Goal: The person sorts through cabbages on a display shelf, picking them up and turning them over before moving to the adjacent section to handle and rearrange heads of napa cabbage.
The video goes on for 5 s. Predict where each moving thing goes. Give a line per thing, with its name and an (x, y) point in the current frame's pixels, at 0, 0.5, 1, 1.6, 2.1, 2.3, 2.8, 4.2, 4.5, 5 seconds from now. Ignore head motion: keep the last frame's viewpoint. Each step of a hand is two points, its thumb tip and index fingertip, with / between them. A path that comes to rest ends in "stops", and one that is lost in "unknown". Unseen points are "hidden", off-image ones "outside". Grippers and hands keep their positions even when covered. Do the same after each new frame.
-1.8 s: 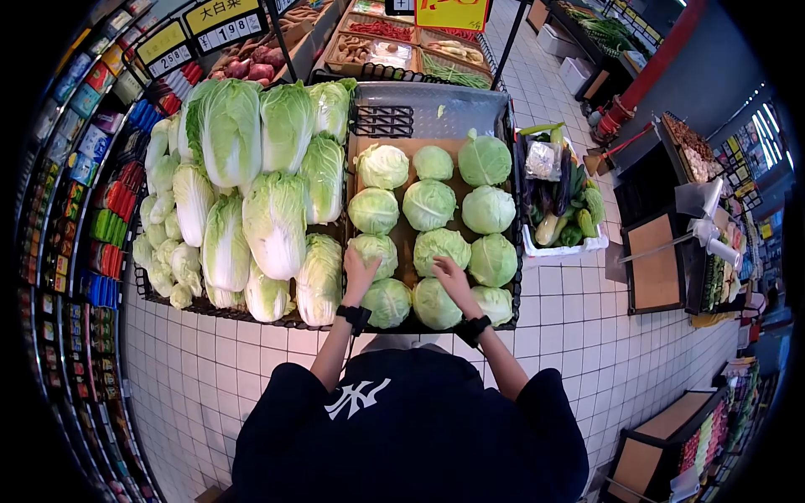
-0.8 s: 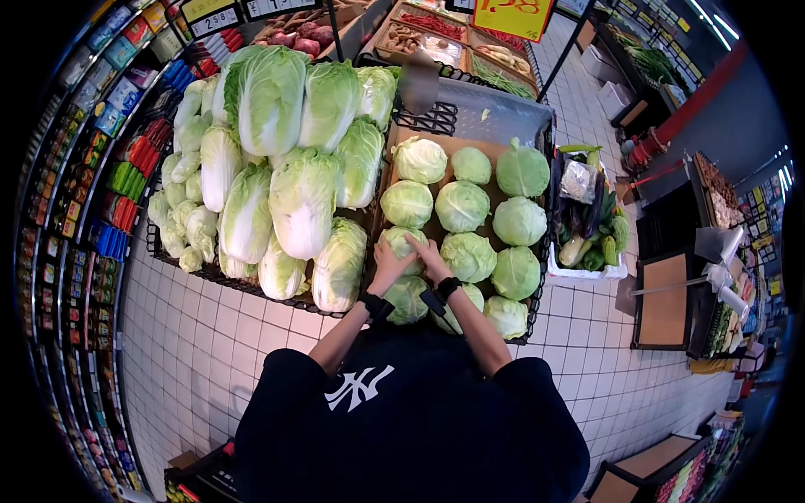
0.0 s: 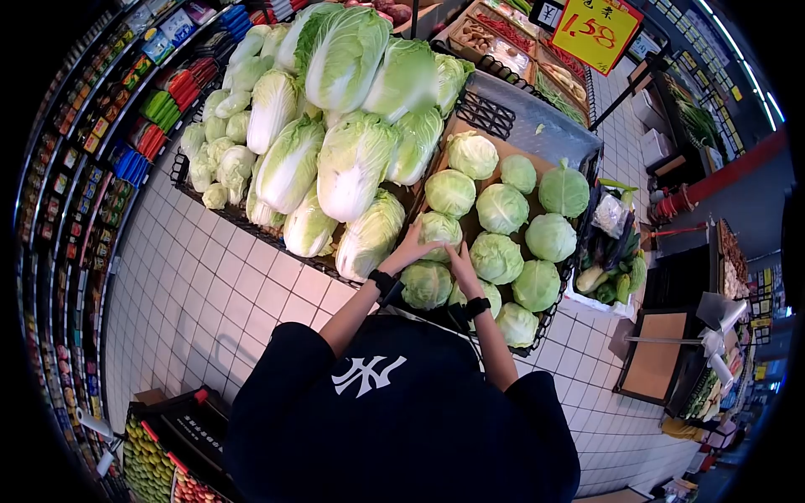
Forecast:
large green napa cabbage: (263, 205) (263, 205) (263, 205) (263, 205) (263, 205) (263, 205) (263, 205) (261, 188) (261, 189) (265, 197)
left hand: (439, 240)/(420, 214) (396, 283)/(385, 263) (332, 325)/(325, 309) (283, 307)/(283, 292) (254, 309)/(255, 296) (253, 303)/(255, 291) (241, 248)/(243, 240) (252, 190)/(263, 203) (254, 190)/(264, 208) (254, 201)/(265, 210)
right hand: (447, 242)/(460, 235) (461, 293)/(459, 287) (443, 309)/(442, 300) (378, 297)/(380, 287) (326, 280)/(331, 270) (325, 276)/(330, 266) (286, 237)/(297, 230) (257, 196)/(277, 199) (255, 196)/(276, 198) (259, 209)/(281, 215)

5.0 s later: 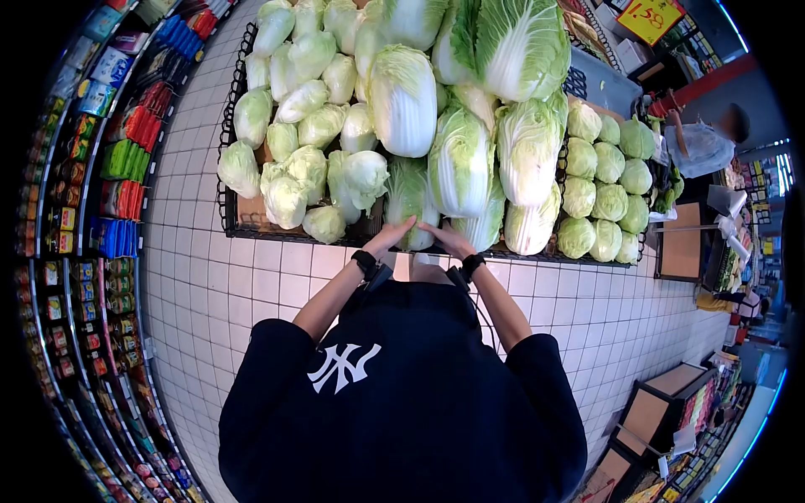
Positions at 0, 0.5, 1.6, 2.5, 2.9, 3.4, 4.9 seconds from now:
long green and white napa cabbage: (460, 162) (460, 162) (465, 159) (476, 161) stops
left hand: (413, 214)/(407, 218) (409, 220)/(407, 223) (466, 167)/(438, 154) (472, 173)/(433, 156) (522, 175)/(508, 145) (540, 168)/(507, 138) (475, 158)/(464, 142)
right hand: (421, 221)/(430, 217) (457, 228)/(460, 230) (469, 172)/(493, 152) (496, 179)/(509, 157) (549, 167)/(566, 156) (545, 163)/(552, 149) (512, 181)/(524, 159)

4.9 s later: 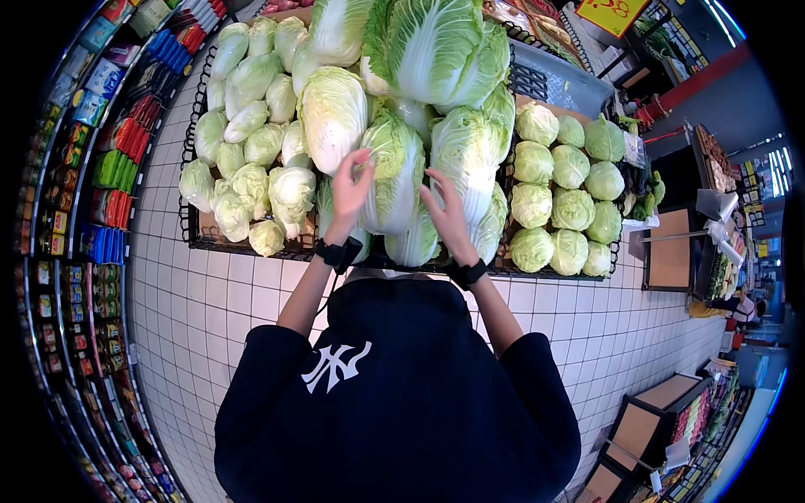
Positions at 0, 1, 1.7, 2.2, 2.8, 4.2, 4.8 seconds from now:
left hand: (381, 167)/(373, 152) (381, 175)/(363, 173) (381, 161)/(362, 158) (300, 180)/(301, 172) (285, 157)/(289, 151) (248, 243)/(249, 230) (205, 222)/(196, 218)
right hand: (422, 189)/(440, 164) (386, 191)/(415, 165) (393, 178)/(423, 155) (397, 176)/(417, 150) unknown

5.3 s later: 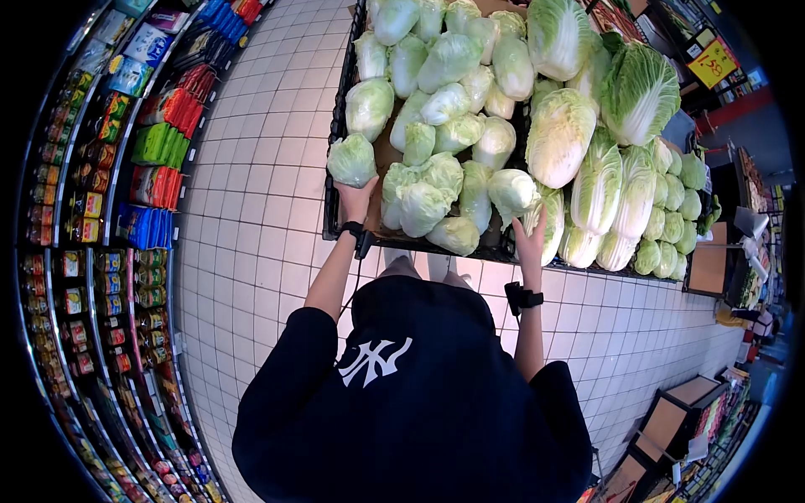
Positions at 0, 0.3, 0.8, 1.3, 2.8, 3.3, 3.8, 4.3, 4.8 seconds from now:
wrapped baby napa cabbage: (352, 162) (350, 161) (350, 186) (346, 185) (333, 167) stops
leafy baby napa cabbage: (423, 205) (423, 205) (421, 202) (423, 202) (457, 207) (458, 193) (460, 188) stops
left hand: (378, 175)/(341, 169) (374, 176)/(341, 172) (369, 203)/(341, 198) (367, 209)/(340, 201) (413, 194)/(390, 170) (413, 197)/(389, 171) (370, 143)/(352, 129) (383, 124)/(344, 98) (379, 134)/(345, 109)
right hand: (514, 216)/(542, 199) (475, 210)/(504, 188) (399, 212)/(457, 183) (405, 209)/(461, 186) (453, 212)/(497, 184) (444, 205)/(496, 178) (444, 189)/(499, 174) (439, 201)/(497, 183) (436, 201)/(497, 184)

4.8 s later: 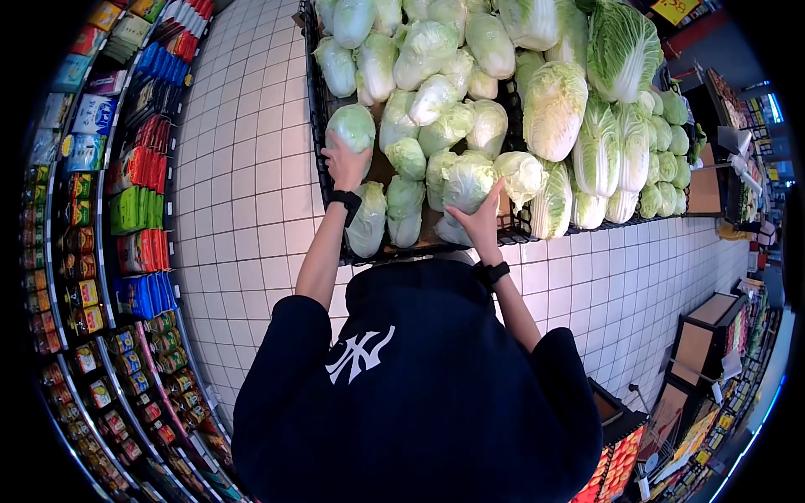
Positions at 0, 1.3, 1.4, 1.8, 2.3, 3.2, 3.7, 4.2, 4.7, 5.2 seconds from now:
leafy baby napa cabbage: (468, 185) (457, 189) (456, 191) (440, 193) (400, 202) stops
slim wrapped baby napa cabbage: (406, 157) (400, 151) (391, 144) (357, 196) (352, 220) (349, 231) (349, 228) stops
small yellowish baby napa cabbage: (452, 231) (452, 231) (452, 231) (452, 231) (452, 231) (452, 231) (460, 227) (471, 226) (525, 214) (558, 208)
wrapped baby napa cabbage: (440, 179) (440, 179) (440, 179) (440, 179) (440, 179) (440, 179) (440, 179) (440, 179) (452, 177) (465, 201)
left hand: (370, 147)/(326, 129) (404, 152)/(381, 138) (390, 145)/(368, 130) (357, 185)/(344, 161) (352, 216)/(344, 194) (348, 229)/(339, 200) (348, 229)/(332, 200) (444, 197)/(427, 166) (464, 178)/(432, 153) (468, 196)/(438, 173)
right hand: (450, 206)/(508, 175) (452, 216)/(503, 175) (450, 220)/(499, 177) (435, 219)/(477, 171) (400, 226)/(430, 169) (391, 235)/(425, 183) (449, 232)/(469, 194) (466, 243)/(484, 206) (498, 235)/(517, 200) (515, 237)/(529, 197)

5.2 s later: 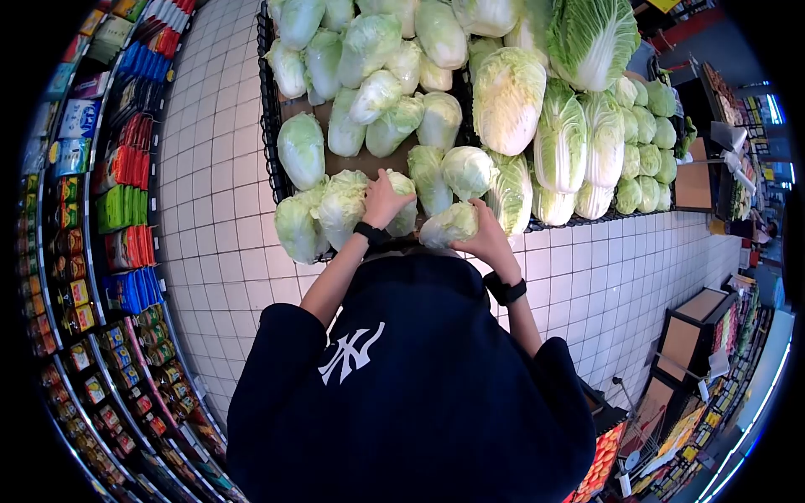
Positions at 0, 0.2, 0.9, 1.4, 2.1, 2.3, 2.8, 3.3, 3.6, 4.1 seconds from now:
small yellowish baby napa cabbage: (449, 225) (453, 224) (471, 228) (493, 228) (500, 226) (506, 228) (521, 229) (532, 222) (535, 221) (522, 215)
pale leafy baby napa cabbage: (468, 172) (468, 172) (468, 172) (468, 172) (467, 179) (469, 178) (470, 173) (474, 184) (469, 197) (466, 204)
left hand: (413, 194)/(383, 171) (412, 198)/(383, 176) (438, 178)/(402, 147) (441, 176)/(407, 154) (461, 202)/(468, 152) (464, 196)/(481, 157) (471, 178)/(475, 140) (470, 191)/(488, 155) (467, 201)/(486, 171) (456, 219)/(480, 174)
right hand: (454, 240)/(471, 196) (457, 239)/(473, 194) (475, 244)/(490, 202) (493, 244)/(518, 207) (499, 241)/(525, 207) (505, 243)/(532, 210) (517, 244)/(549, 215) (527, 237)/(560, 212) (534, 237)/(567, 211) (520, 230)/(553, 201)

